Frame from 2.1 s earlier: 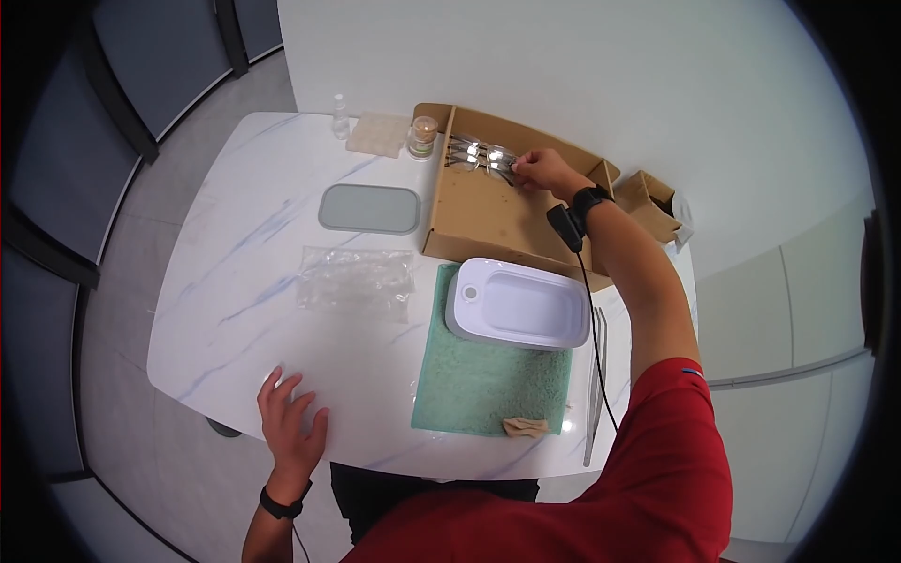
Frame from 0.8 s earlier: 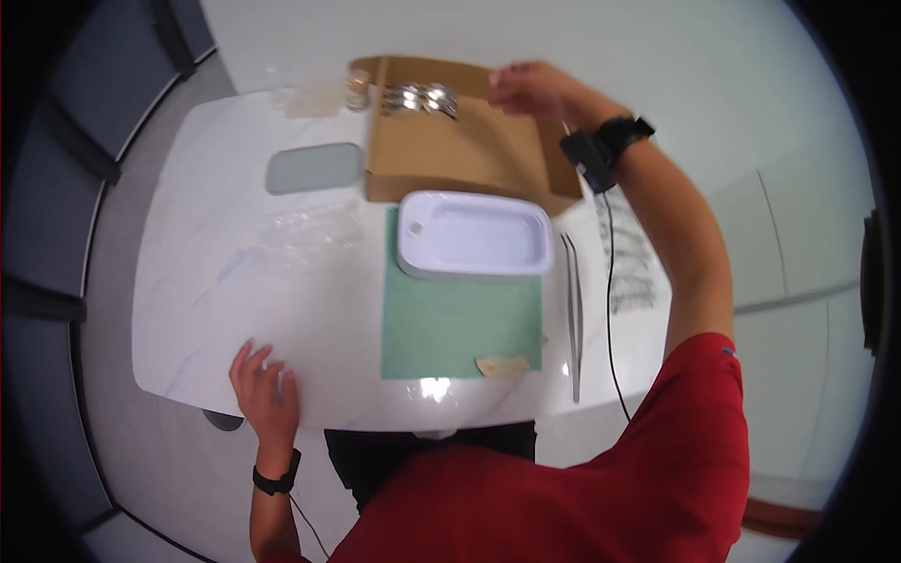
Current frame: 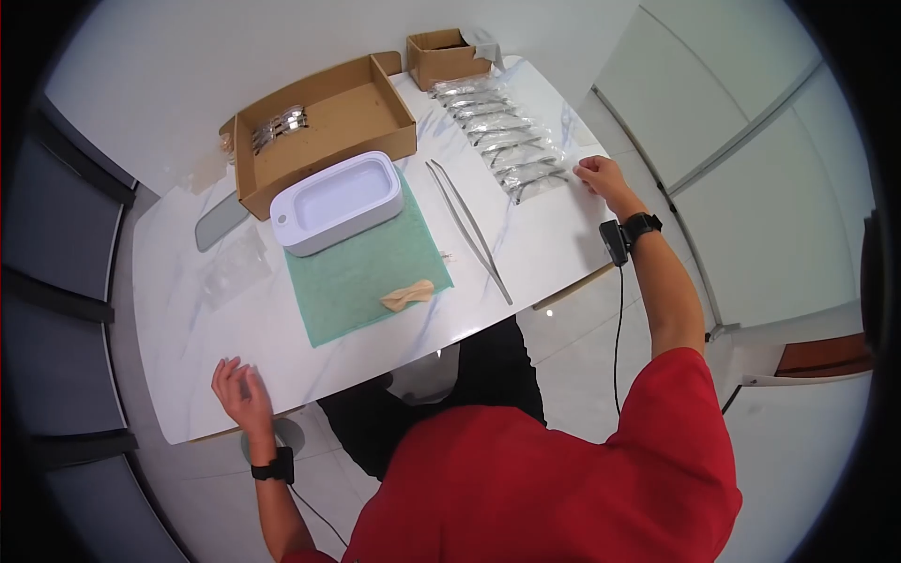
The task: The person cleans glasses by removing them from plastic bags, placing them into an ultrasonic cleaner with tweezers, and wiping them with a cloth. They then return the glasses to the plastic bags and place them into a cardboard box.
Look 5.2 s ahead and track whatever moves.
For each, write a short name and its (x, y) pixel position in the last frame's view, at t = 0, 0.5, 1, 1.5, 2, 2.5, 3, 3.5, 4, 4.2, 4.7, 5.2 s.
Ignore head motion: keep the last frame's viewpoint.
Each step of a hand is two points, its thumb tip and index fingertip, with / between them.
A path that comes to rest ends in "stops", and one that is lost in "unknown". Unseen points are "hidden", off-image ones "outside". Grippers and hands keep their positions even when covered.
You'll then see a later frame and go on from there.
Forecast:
thin-framed glasses: (539, 183) (558, 173) (437, 277) (413, 303) (418, 313) (417, 313) (375, 316) (378, 316) (406, 282) (410, 285) (406, 280) (299, 121)
clear plastic bag: (542, 183) (557, 174) (445, 271) (422, 298) (425, 313) (415, 315) (371, 325) (371, 324) (243, 292) stops
left hand: (246, 373)/(246, 370) (311, 372)/(310, 360) (386, 327)/(393, 291) (372, 337)/(378, 316) (392, 337)/(392, 318) (368, 347)/(367, 331) (318, 366)/(321, 362) (315, 365)/(317, 364) (208, 330)/(212, 328) (205, 317)/(208, 317) (214, 323)/(201, 320) (254, 374)/(235, 363)
right hand: (576, 168)/(579, 168) (591, 158)/(594, 161) (497, 232)/(495, 231) (467, 267)/(450, 270) (462, 296)/(444, 288) (460, 294)/(455, 289) (417, 296)/(414, 293) (416, 289)/(413, 287) (449, 255)/(446, 256) (453, 261)/(451, 262) (449, 250)/(447, 250) (320, 93)/(322, 96)

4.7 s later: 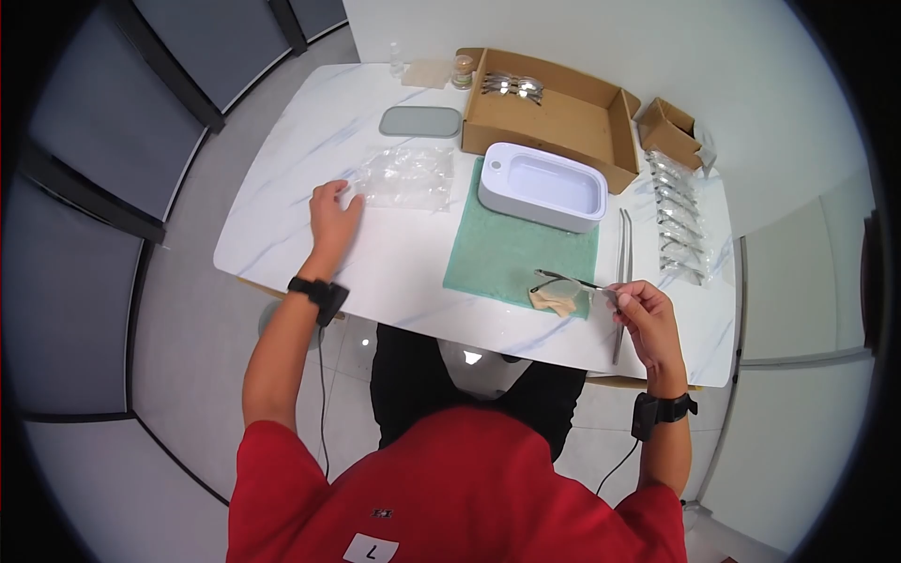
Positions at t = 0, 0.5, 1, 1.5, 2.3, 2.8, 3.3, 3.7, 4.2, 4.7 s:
thin-framed glasses: (574, 290) (561, 101) (511, 101) stops
thin-framed glasses: (683, 269) (683, 269) (683, 269) (683, 269) (680, 267) (691, 269) (608, 305) (558, 313) (555, 322) (565, 315)
clear plastic bag: (684, 270) (684, 270) (684, 270) (684, 270) (682, 269) (693, 271) (615, 306) (570, 311) (560, 324) (561, 320)
left hand: (358, 198)/(346, 187) (370, 268)/(362, 246) (363, 269)/(361, 258) (363, 267)/(361, 260) (368, 267)/(371, 263) (407, 291)/(410, 283) (558, 345)/(558, 302) (524, 319)/(535, 307) (531, 327)/(536, 313) (519, 329)/(526, 318)
right hand: (624, 293)/(620, 291) (593, 95)/(590, 98) (536, 99)/(538, 100) (553, 82)/(556, 87) (710, 274)/(711, 278) (728, 277)/(727, 278) (683, 305)/(681, 303) (639, 312)/(631, 309) (611, 334)/(602, 323) (610, 330)/(610, 325)

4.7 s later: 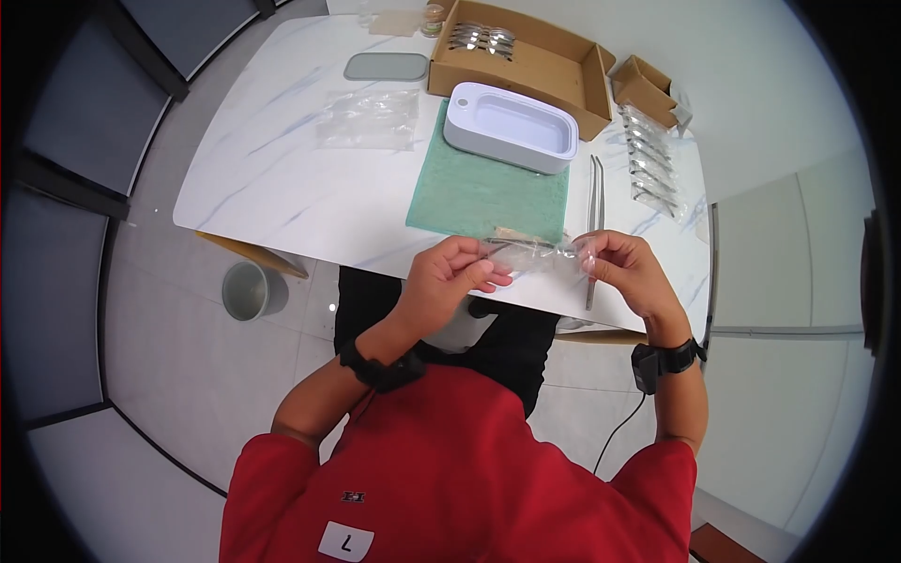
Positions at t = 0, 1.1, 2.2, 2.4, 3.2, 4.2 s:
thin-framed glasses: (535, 252) (575, 225) (559, 231) (556, 233) (566, 221) (476, 44)
clear plastic bag: (531, 256) (354, 156) (365, 151) (367, 135) (370, 120) (367, 130)
left hand: (487, 263)/(494, 252) (301, 164)/(307, 162) (355, 159)/(326, 147) (372, 157)/(342, 150) (369, 146)/(345, 134) (342, 221)/(334, 203)
right hand: (584, 266)/(584, 261) (621, 238)/(617, 239) (603, 242)/(598, 242) (600, 242)/(596, 242) (611, 234)/(606, 233) (506, 47)/(508, 49)

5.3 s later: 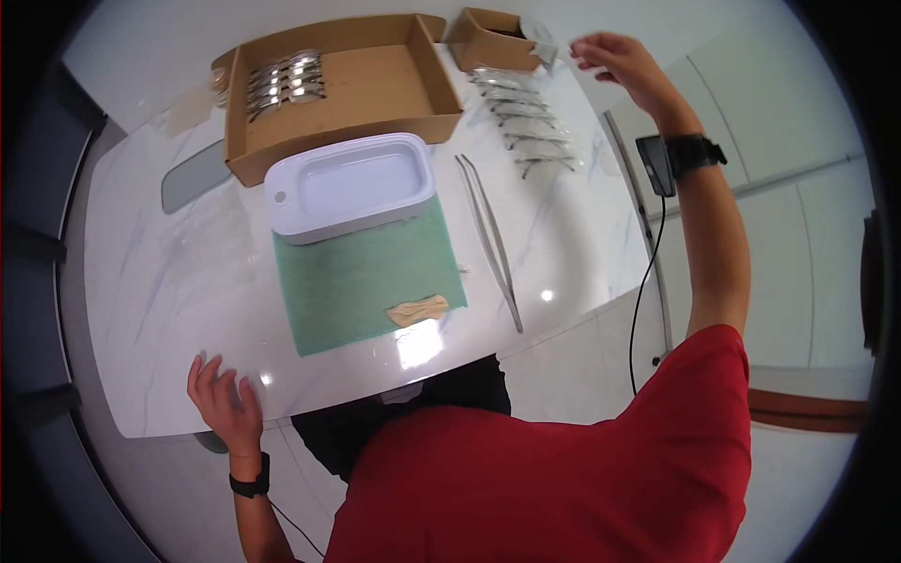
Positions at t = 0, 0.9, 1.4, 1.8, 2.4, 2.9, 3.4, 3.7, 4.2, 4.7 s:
glasses in clear plastic bag: (549, 165) (578, 179) (504, 315) (437, 315) (428, 316) (437, 323) stops
left hand: (236, 381)/(231, 376) (338, 393)/(335, 388) (451, 363)/(440, 314) (418, 356)/(417, 329) (399, 353)/(400, 329) (408, 357)/(412, 335) (412, 364)/(413, 342) (403, 364)/(406, 340) stops
right hand: (576, 50)/(570, 54) (619, 169)/(622, 166) (592, 281)/(595, 276) (494, 262)/(499, 255) (494, 280)/(485, 284) (490, 307)/(477, 300) (481, 314)/(475, 305) (486, 309)/(480, 301) (496, 302)/(488, 293) (491, 303)/(482, 291)

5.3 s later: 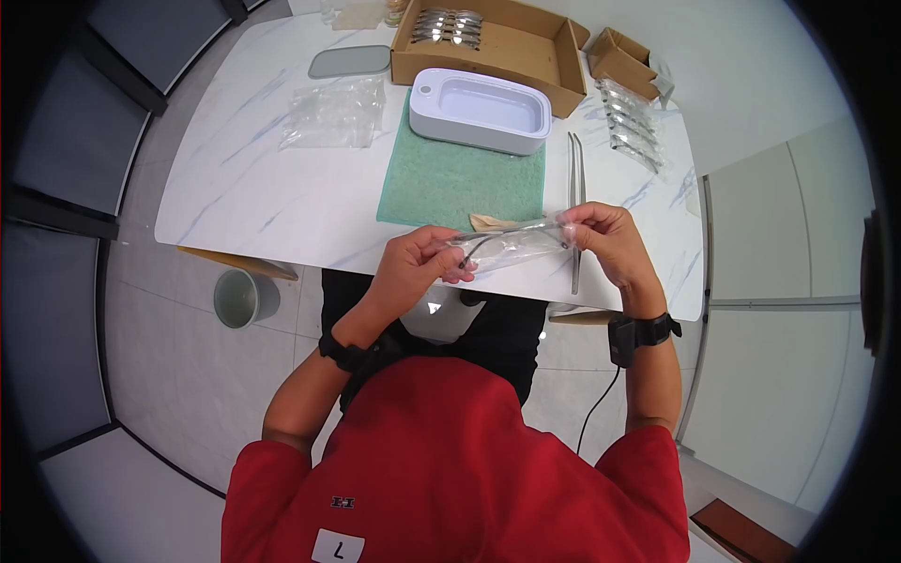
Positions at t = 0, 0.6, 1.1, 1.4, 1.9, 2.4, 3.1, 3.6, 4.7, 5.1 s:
glasses in clear plastic bag: (508, 243) (503, 238) (497, 236) (492, 233) (488, 229) (492, 238) stops
left hand: (455, 250)/(463, 237) (454, 246)/(466, 236) (449, 238)/(462, 230) (442, 231)/(455, 222) (432, 227)/(445, 218) (437, 233)/(451, 227) (442, 239)/(456, 234) stops
right hand: (567, 232)/(560, 220) (554, 236)/(547, 220) (546, 235)/(543, 212) (545, 235)/(542, 213) (551, 225)/(540, 214) (548, 232)/(539, 226) (546, 232)/(536, 226) (545, 229)/(532, 224) stops

